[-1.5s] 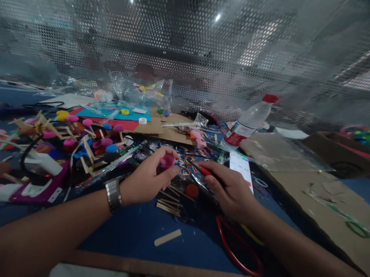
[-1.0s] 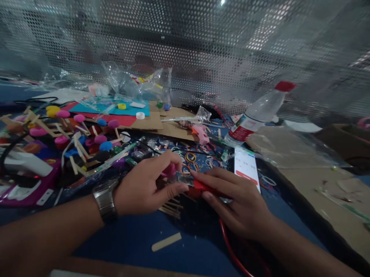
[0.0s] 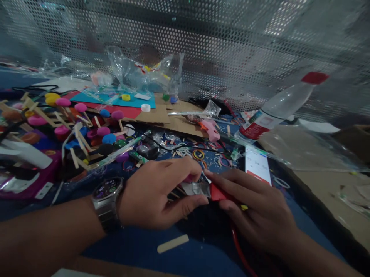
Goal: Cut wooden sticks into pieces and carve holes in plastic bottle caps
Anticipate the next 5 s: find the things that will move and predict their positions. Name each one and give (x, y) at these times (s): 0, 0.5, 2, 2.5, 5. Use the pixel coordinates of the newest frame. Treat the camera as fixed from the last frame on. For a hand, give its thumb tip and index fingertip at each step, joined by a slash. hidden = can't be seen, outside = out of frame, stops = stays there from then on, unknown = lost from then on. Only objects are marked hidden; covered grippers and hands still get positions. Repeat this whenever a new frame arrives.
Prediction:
red utility knife: (219, 192) (219, 195) (218, 192) (217, 192) (198, 193)
left hand: (209, 201)/(197, 185) (207, 203)/(195, 188) (206, 194)/(195, 182) (204, 194)/(195, 180) (196, 167)/(178, 159)

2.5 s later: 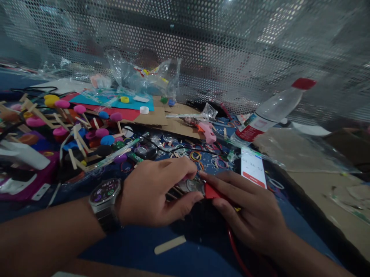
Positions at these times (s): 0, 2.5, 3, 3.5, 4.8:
pink plastic bottle cap: hidden (163, 159) (163, 159) (158, 153) (170, 155)
red utility knife: (213, 192) (194, 193) (193, 195) (202, 189) (229, 186)
left hand: (201, 194)/(191, 181) (192, 168)/(175, 161) (193, 169)/(175, 160) (182, 149)/(170, 152) (180, 160)/(181, 157)

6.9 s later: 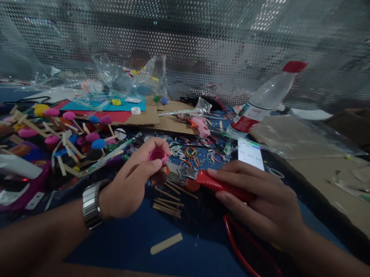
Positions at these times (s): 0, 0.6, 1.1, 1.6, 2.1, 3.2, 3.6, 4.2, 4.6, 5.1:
pink plastic bottle cap: (158, 157) (158, 158) (159, 160) (160, 162) (159, 162) (158, 162) (159, 164) (159, 167) (158, 161) (161, 153)
red utility knife: (215, 183) (214, 184) (213, 185) (213, 186) (212, 187) (211, 188) (211, 189) (212, 192) (211, 188) (216, 183)
left hand: (166, 157)/(168, 159) (163, 160)/(169, 159) (182, 171)/(170, 160) (179, 169)/(172, 163) (191, 179)/(168, 161) (188, 175)/(169, 162) (189, 177)/(169, 166) (188, 178)/(170, 169) (186, 175)/(169, 160) (172, 151)/(174, 152)
right hand: (217, 187)/(203, 172) (217, 185)/(202, 172) (217, 189)/(201, 174) (216, 189)/(200, 176) (216, 191)/(200, 178) (214, 192)/(200, 181) (216, 194)/(201, 182) (216, 195)/(201, 186) (215, 193)/(202, 179) (218, 189)/(206, 172)

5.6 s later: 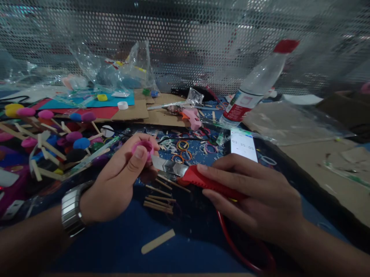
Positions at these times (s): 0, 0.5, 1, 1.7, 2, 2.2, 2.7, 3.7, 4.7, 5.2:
pink plastic bottle cap: (143, 150) (144, 152) (143, 160) (150, 171) (151, 163) (151, 162) (154, 159) (149, 161) (146, 160) (151, 165)
red utility knife: (203, 179) (203, 180) (200, 184) (197, 185) (198, 182) (197, 181) (199, 179) (199, 182) stops
left hand: (150, 141)/(157, 154) (153, 148)/(157, 157) (175, 176)/(156, 161) (172, 172)/(162, 169) (178, 179)/(163, 157) (174, 174)/(158, 154) (179, 177)/(167, 155) (182, 178)/(160, 163) (178, 172)/(156, 161) (180, 175)/(162, 166)
right hand: (207, 185)/(193, 169) (206, 184)/(192, 170) (203, 188)/(189, 175) (201, 188)/(187, 175) (200, 188)/(188, 171) (202, 187)/(189, 171) (202, 185)/(190, 170) (200, 187)/(188, 172) stops

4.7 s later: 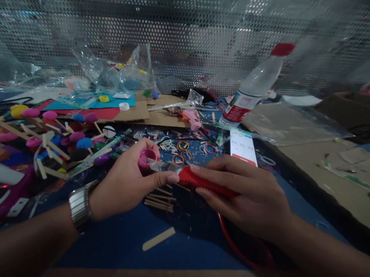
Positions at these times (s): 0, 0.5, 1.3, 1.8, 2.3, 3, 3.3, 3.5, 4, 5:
pink plastic bottle cap: (147, 159) (152, 164) (152, 160) (147, 158) (149, 159) (151, 159) (152, 160) (151, 162) (150, 167) (152, 161)
left hand: (178, 171)/(157, 160) (180, 173)/(163, 165) (181, 175)/(162, 159) (181, 174)/(156, 159) (179, 172)/(159, 161) (177, 167)/(159, 150) (172, 164)/(161, 156) (182, 173)/(160, 160) (184, 176)/(159, 168) (179, 172)/(159, 160)

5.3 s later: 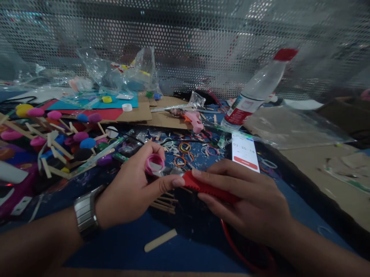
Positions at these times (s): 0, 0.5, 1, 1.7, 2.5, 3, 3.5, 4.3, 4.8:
left hand: (183, 174)/(165, 165) (183, 174)/(163, 169) (172, 163)/(160, 156) (180, 169)/(164, 162) (164, 156)/(162, 155) (177, 165)/(165, 161) (178, 166)/(164, 155) (182, 169)/(161, 164) (188, 176)/(160, 160)
right hand: (201, 188)/(188, 174) (202, 188)/(190, 173) (202, 184)/(190, 169) (200, 186)/(189, 171) (202, 182)/(192, 167) (201, 185)/(190, 171) (201, 185)/(189, 170) (201, 186)/(190, 171) (203, 182)/(191, 168)

